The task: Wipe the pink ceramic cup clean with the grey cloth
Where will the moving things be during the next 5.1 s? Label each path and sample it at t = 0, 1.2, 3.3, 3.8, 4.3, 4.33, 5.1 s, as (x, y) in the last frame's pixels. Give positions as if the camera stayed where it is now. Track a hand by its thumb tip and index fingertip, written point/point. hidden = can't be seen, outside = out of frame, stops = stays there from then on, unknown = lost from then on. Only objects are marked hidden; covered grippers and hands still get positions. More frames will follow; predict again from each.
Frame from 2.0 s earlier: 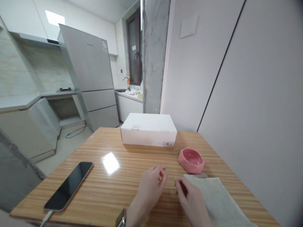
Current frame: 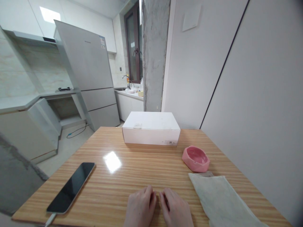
pink ceramic cup: (196, 159) (196, 159) (125, 147) (122, 148) stops
grey cloth: (222, 201) (222, 201) hidden (149, 194) (106, 191) stops
left hand: (150, 192)/(152, 199) (150, 192)/(152, 199) (131, 150)/(122, 139) (138, 185)/(134, 171) (106, 187)/(105, 176) (113, 188)/(112, 178) (159, 189)/(159, 198)

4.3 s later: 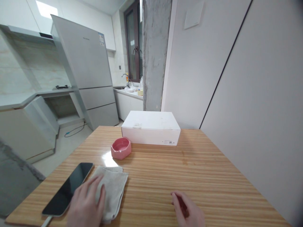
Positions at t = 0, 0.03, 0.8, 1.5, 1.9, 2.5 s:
left hand: (105, 189)/(104, 177) (112, 189)/(112, 179) (159, 190)/(159, 199) stops

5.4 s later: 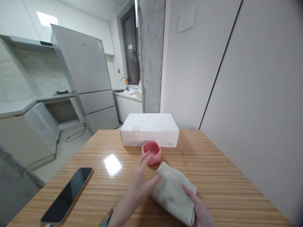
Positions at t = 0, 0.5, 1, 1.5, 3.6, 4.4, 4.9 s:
pink ceramic cup: (151, 153) (154, 152) (148, 160) (151, 161) (147, 171) (154, 164) (150, 167)
grey cloth: (173, 192) (173, 148) (158, 162) (160, 160) (157, 174) (164, 164) (159, 169)
left hand: (160, 177)/(155, 156) (157, 164)/(151, 144) (148, 148)/(155, 149) (152, 149)/(155, 151) (148, 149)/(158, 160) unknown
right hand: (183, 184)/(175, 186) (172, 151)/(168, 150) (162, 179)/(151, 164) (158, 170)/(151, 161) (154, 184)/(149, 178) (160, 174)/(155, 164) (155, 179)/(150, 171)

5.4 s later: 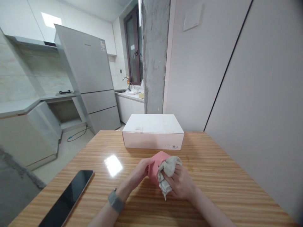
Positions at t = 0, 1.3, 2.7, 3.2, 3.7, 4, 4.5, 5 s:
pink ceramic cup: (158, 168) (153, 177) (156, 173) (154, 175) (158, 171) (153, 177) (161, 167) (156, 174)
grey cloth: (168, 173) (163, 179) (167, 173) (163, 177) (168, 171) (163, 177) (172, 166) (165, 176)
right hand: (163, 185)/(157, 174) (160, 190)/(154, 182) (164, 186)/(157, 174) (162, 189)/(154, 180) (165, 183)/(158, 174) (161, 189)/(154, 181) (169, 176)/(162, 166) (163, 187)/(155, 179)

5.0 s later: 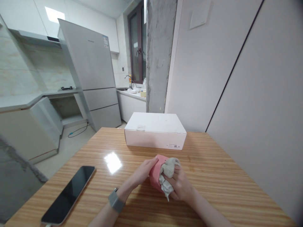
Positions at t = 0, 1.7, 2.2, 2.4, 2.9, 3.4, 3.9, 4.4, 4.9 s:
pink ceramic cup: (158, 172) (159, 171) (157, 168) (156, 166) (156, 161) (162, 168) (162, 161) (162, 164) (164, 172)
grey cloth: (168, 175) (169, 174) (168, 176) (166, 171) (174, 158) (173, 157) stops
right hand: (166, 186)/(158, 177) (166, 185)/(158, 175) (165, 187)/(157, 177) (162, 181)/(155, 170) (175, 152)/(168, 152) (171, 153)/(165, 156) (173, 155)/(171, 151) unknown

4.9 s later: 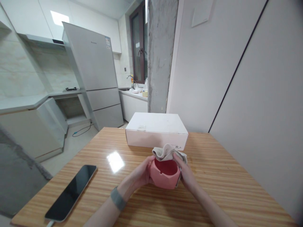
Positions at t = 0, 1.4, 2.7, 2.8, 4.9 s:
pink ceramic cup: (165, 173) (163, 162) (164, 171) (164, 169) (163, 162)
left hand: (155, 156)/(164, 163) (158, 160)/(161, 158) (156, 156)/(164, 162) (156, 156)/(163, 159) (157, 158)/(160, 154)

